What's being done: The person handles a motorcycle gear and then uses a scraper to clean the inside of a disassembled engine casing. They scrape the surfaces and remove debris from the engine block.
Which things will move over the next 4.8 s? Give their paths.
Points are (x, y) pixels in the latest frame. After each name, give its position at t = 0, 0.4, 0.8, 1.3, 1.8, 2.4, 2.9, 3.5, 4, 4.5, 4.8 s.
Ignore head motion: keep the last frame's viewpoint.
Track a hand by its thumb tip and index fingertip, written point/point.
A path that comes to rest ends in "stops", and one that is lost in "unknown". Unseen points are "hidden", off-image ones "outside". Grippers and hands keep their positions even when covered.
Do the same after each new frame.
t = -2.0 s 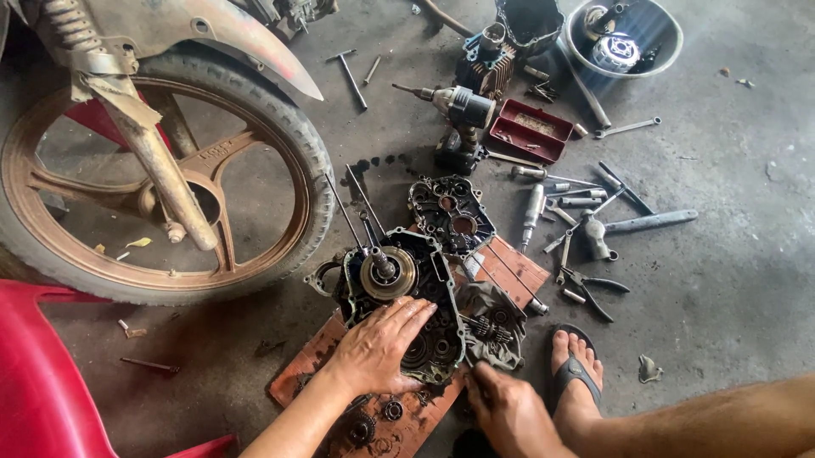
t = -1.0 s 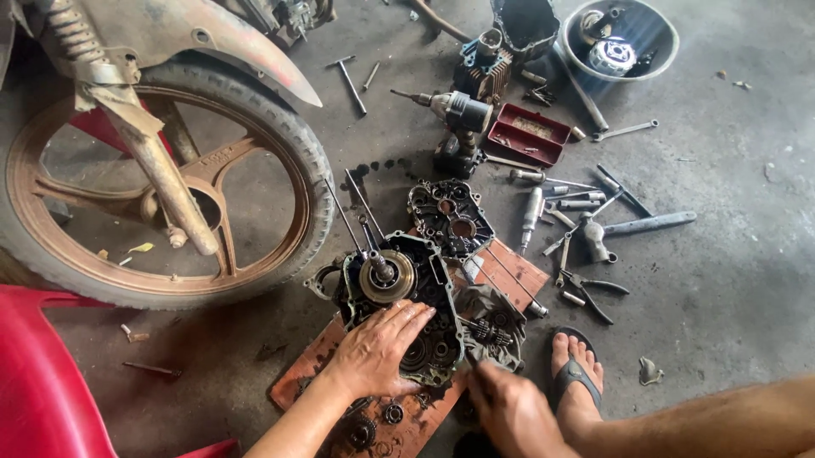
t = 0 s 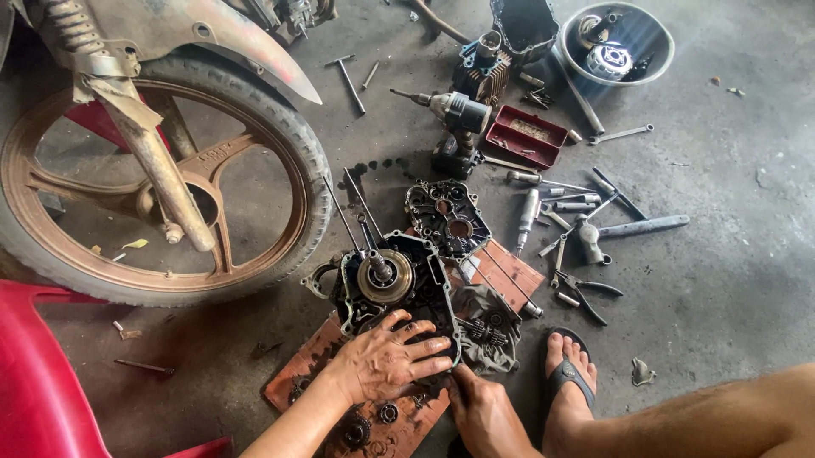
black-handled metal scraper: (453, 382) (455, 384) (453, 383) (456, 385) (454, 387) (471, 392) (471, 392) (471, 392) (472, 377) (473, 361) (464, 364)
small thin metal pin: hidden hidden hidden hidden hidden hidden hidden (354, 353) (319, 339) hidden hidden
left hand: (421, 373)/(448, 361) (425, 375)/(451, 360) (426, 379)/(449, 361) (418, 376)/(452, 344) (420, 379)/(428, 306) (409, 346)/(427, 319) (409, 358)/(413, 347) (367, 358)/(379, 357) (338, 330)/(336, 319) (317, 415)/(326, 402) (375, 383)/(372, 362)
right hand: (453, 388)/(452, 387) (450, 388)/(448, 374) (448, 387)/(448, 380) (447, 384)/(448, 384) (448, 393)/(454, 388) (435, 431)/(420, 407) (415, 444)/(416, 430) (416, 428)/(424, 416) (437, 387)/(440, 382) (470, 363)/(470, 362) (464, 371)/(462, 366)

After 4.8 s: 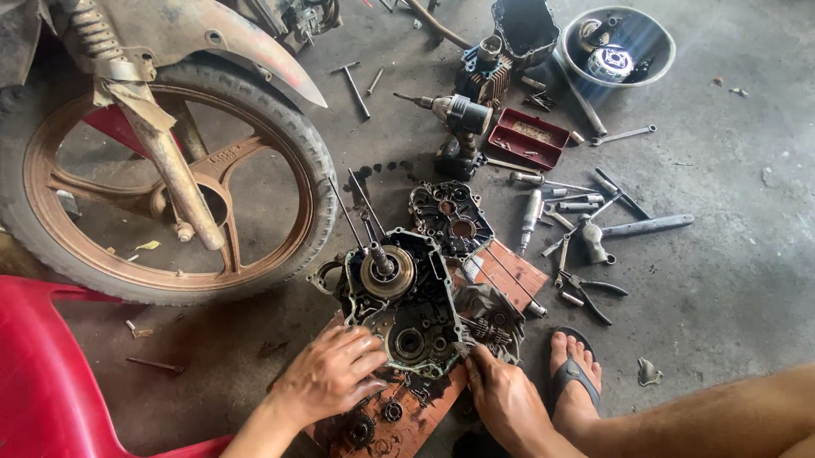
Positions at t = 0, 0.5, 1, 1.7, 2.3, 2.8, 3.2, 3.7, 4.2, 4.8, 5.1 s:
black-handled metal scraper: (470, 361) (475, 392) (480, 382) (482, 385) (481, 385) (479, 382) (481, 388) (480, 385) (481, 384) (478, 382) (481, 388)
left hand: (382, 379)/(380, 358) (393, 368)/(383, 364) (394, 371)/(387, 364) (395, 374)/(385, 370) (393, 374)/(383, 368) (394, 375)/(381, 371) (393, 374)/(381, 369) (395, 373)/(387, 321) stops
right hand: (471, 368)/(469, 363) (495, 385)/(500, 367) (487, 396)/(480, 379) (481, 411)/(472, 390) (478, 416)/(466, 391) (484, 413)/(474, 394) (489, 399)/(479, 382) (485, 412)/(475, 393) (486, 413)/(477, 398) (486, 403)/(480, 392) (492, 389)/(491, 373)

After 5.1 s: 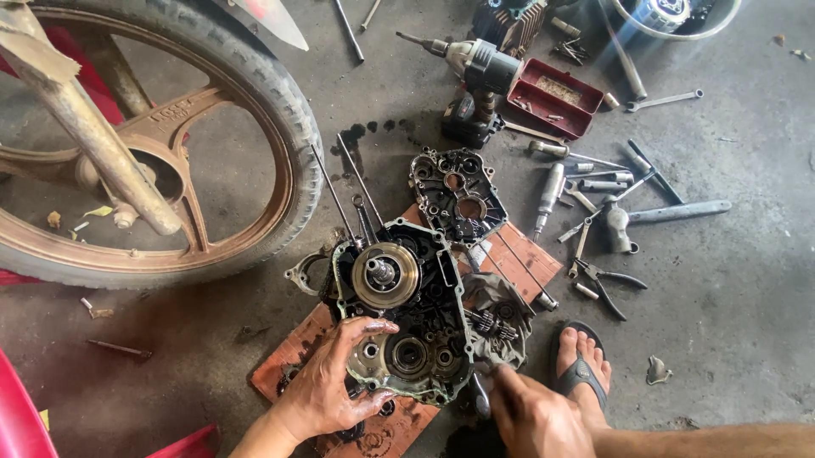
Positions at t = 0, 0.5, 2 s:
left hand: (388, 391)/(383, 322) (390, 394)/(385, 323) (419, 393)/(459, 395)
right hand: (495, 398)/(494, 380) (473, 418)/(464, 401) (454, 420)/(446, 401)

